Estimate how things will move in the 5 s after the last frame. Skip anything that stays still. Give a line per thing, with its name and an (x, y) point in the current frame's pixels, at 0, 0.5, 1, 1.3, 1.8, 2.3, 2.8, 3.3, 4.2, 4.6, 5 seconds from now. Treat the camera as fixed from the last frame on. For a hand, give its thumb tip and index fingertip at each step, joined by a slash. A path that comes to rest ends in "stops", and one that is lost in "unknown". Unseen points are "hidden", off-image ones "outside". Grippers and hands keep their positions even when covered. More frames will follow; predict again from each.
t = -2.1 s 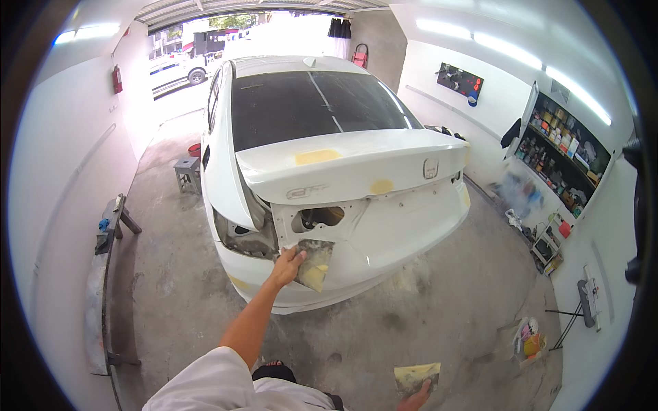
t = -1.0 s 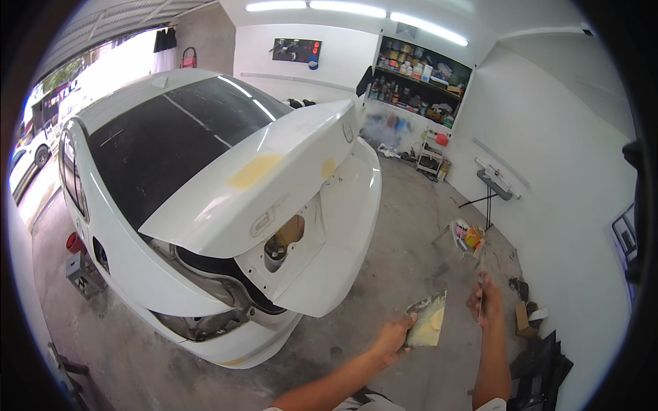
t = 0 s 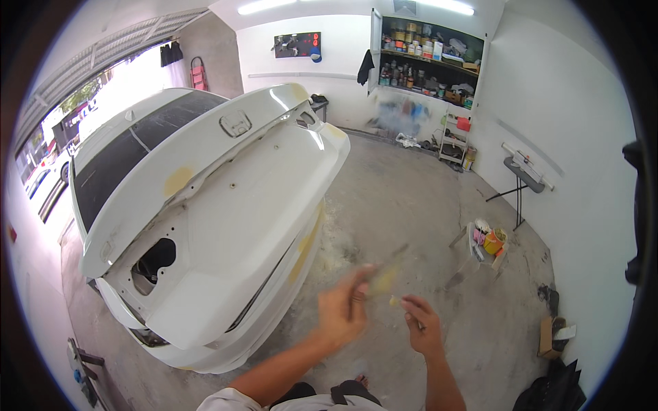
metal putty spreader with a blob of yellow filler: (382, 275) (276, 299) (280, 297) (278, 300) (274, 305) (273, 302) (274, 301) (273, 305) (271, 311) (273, 308) (276, 306)
metal putty spreader with a yellow-coated edge: (403, 307) (410, 228) (346, 190) (342, 187) (341, 190) (346, 196) (337, 197) (336, 195) (342, 218) (337, 192) (334, 193)
white car trunk lid: (221, 190) (244, 186) (245, 189) (246, 190) (248, 194) (249, 191) (249, 191) (248, 191) (245, 196) (248, 195) (248, 192)
left hand: (353, 282)/(352, 265) (256, 299)/(249, 294) (263, 302)/(254, 298) (262, 305)/(250, 301) (256, 310)/(243, 309) (256, 308)/(243, 306) (257, 307)/(244, 305) (255, 309)/(242, 308) (253, 316)/(239, 316) (256, 315)/(243, 314) (258, 313)/(245, 313)
right hand: (407, 318)/(405, 301) (439, 226)/(414, 214) (349, 206)/(342, 189) (345, 205)/(336, 191) (345, 208)/(334, 194) (346, 215)/(333, 200) (340, 221)/(330, 205) (341, 216)/(330, 203) (342, 233)/(336, 223) (347, 209)/(331, 200) (342, 211)/(326, 202)

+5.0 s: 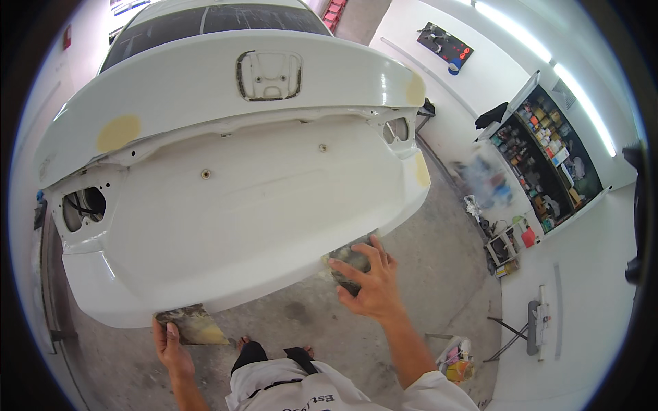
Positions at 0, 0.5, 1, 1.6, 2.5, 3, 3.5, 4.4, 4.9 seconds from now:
metal putty spreader with a blob of yellow filler: (192, 326) (187, 325) (189, 325) (190, 327) (190, 327) (187, 319) (190, 312) stops
metal putty spreader with a yellow-coated edge: (353, 261) (365, 280) (356, 263) (356, 264) (347, 292) (401, 286) (357, 263) (350, 289) (351, 259)
left hand: (165, 324)/(159, 306) (162, 324)/(154, 306) (165, 324)/(158, 304) (166, 325)/(159, 306) (163, 325)/(157, 307) (163, 319)/(156, 303) (168, 308)/(164, 291) (164, 307)/(160, 290) (163, 309)/(159, 292)
right hand: (342, 289)/(332, 266) (351, 305)/(345, 284) (345, 290)/(334, 270) (347, 290)/(337, 268) (343, 319)/(331, 302) (444, 293)/(413, 266) (366, 280)/(343, 262) (343, 293)/(332, 280) (339, 267)/(347, 247)

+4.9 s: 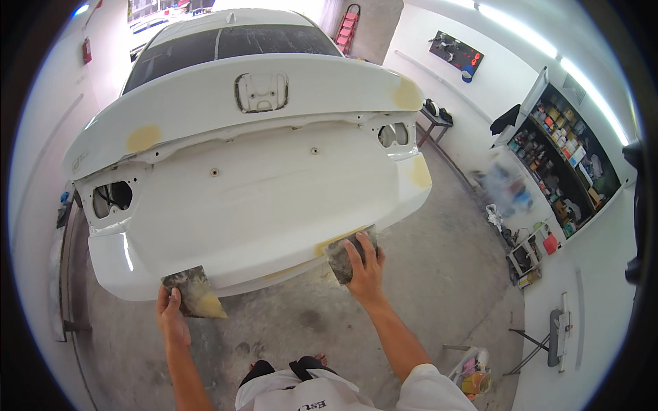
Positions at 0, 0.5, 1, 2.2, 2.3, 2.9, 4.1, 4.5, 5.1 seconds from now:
metal putty spreader with a blob of yellow filler: (193, 294) (194, 295) (196, 294) (194, 299) (193, 298) (191, 291) (374, 319) (201, 314) (214, 289)
metal putty spreader with a yellow-coated edge: (350, 255) (364, 268) (350, 250) (346, 306) (349, 305) (394, 294) (427, 310) (383, 221) (246, 336)
left hand: (174, 290)/(172, 276) (174, 290)/(173, 278) (177, 288)/(178, 278) (172, 294)/(172, 281) (172, 293)/(171, 280) (170, 287)/(171, 274) (353, 312)/(353, 299) (184, 314)/(181, 292) (193, 286)/(195, 267)
right hand: (340, 263)/(344, 242) (352, 281)/(349, 262) (355, 267)/(332, 249) (347, 323)/(331, 307) (350, 320)/(336, 303) (403, 298)/(398, 282) (424, 315)/(423, 302) (387, 230)/(386, 219) (262, 349)/(246, 323)

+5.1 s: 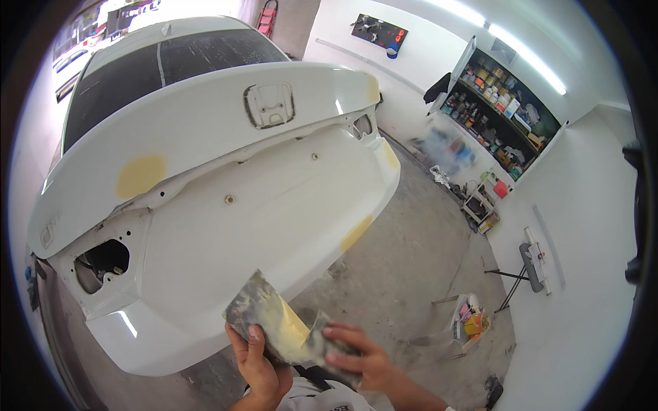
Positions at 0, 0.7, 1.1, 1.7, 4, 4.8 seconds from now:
metal putty spreader with a blob of yellow filler: (267, 321) (247, 337) (373, 292) (420, 264) (124, 166) (224, 260)
metal putty spreader with a yellow-coated edge: (331, 347) (411, 203) (410, 279) (415, 285) (368, 281) (306, 271)
white car trunk lid: (247, 197) (247, 197) (247, 197) (247, 197) (136, 81) hidden
left hand: (247, 328)/(234, 308) (232, 345)/(218, 324) (366, 293)/(354, 279) (407, 279)/(405, 264) (116, 146)/(115, 133) (222, 248)/(225, 256)
right hand: (344, 351)/(334, 334) (417, 215)/(414, 210) (414, 284)/(412, 273) (418, 295)/(416, 284) (392, 280)/(371, 268) (304, 285)/(302, 271)

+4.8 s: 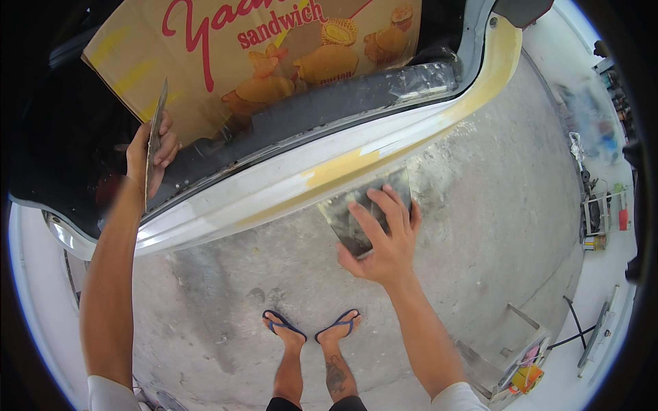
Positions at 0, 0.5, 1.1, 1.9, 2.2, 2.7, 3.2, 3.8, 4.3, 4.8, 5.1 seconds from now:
metal putty spreader with a blob of yellow filler: (155, 142) (153, 160) (161, 149) (172, 148) (175, 147) (182, 148) (180, 147) (184, 149) stops
metal putty spreader with a yellow-coated edge: (366, 213) (369, 191) (388, 190) (360, 190) (353, 201) (346, 209) (342, 209) (330, 218) (348, 226) (354, 195) (365, 225)
left hand: (154, 113)/(161, 132) (153, 116)/(160, 134) (152, 118)/(166, 131) (157, 122)/(178, 114) (156, 121)/(177, 116) (157, 117)/(179, 117) (158, 118)/(179, 117) (162, 117)/(180, 112) (159, 118)/(176, 111) stops
right hand: (345, 243)/(353, 210) (345, 227)/(354, 184) (364, 217)/(372, 178) (340, 233)/(342, 195) (326, 238)/(331, 197) (324, 236)/(326, 197) (316, 241)/(320, 198) (307, 250)/(308, 204) (324, 256)/(323, 219) (336, 234)/(328, 201) (343, 252)/(336, 221)

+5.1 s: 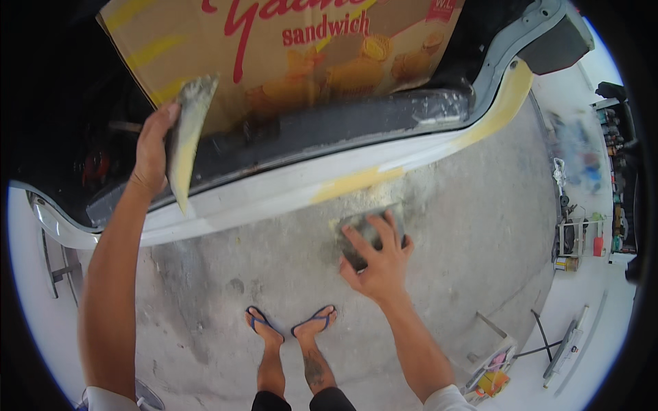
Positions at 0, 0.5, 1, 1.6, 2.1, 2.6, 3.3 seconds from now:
metal putty spreader with a blob of yellow filler: (189, 140) (187, 135) (186, 136) (187, 135) (184, 133) (344, 307) (198, 320)
metal putty spreader with a yellow-coated edge: (369, 234) (366, 209) (366, 242) (360, 206) (362, 255) (395, 365) (420, 194)
left hand: (168, 101)/(185, 97) (163, 102)/(179, 112) (163, 100)/(180, 110) (165, 102)/(179, 102) (167, 105)/(185, 112) (315, 295)/(314, 276) (166, 302)/(179, 288)
right hand: (344, 257)/(343, 228) (342, 243)/(337, 214) (347, 268)/(339, 242) (341, 240)/(333, 208) (345, 280)/(341, 251) (403, 405)/(385, 374) (419, 201)/(421, 186)

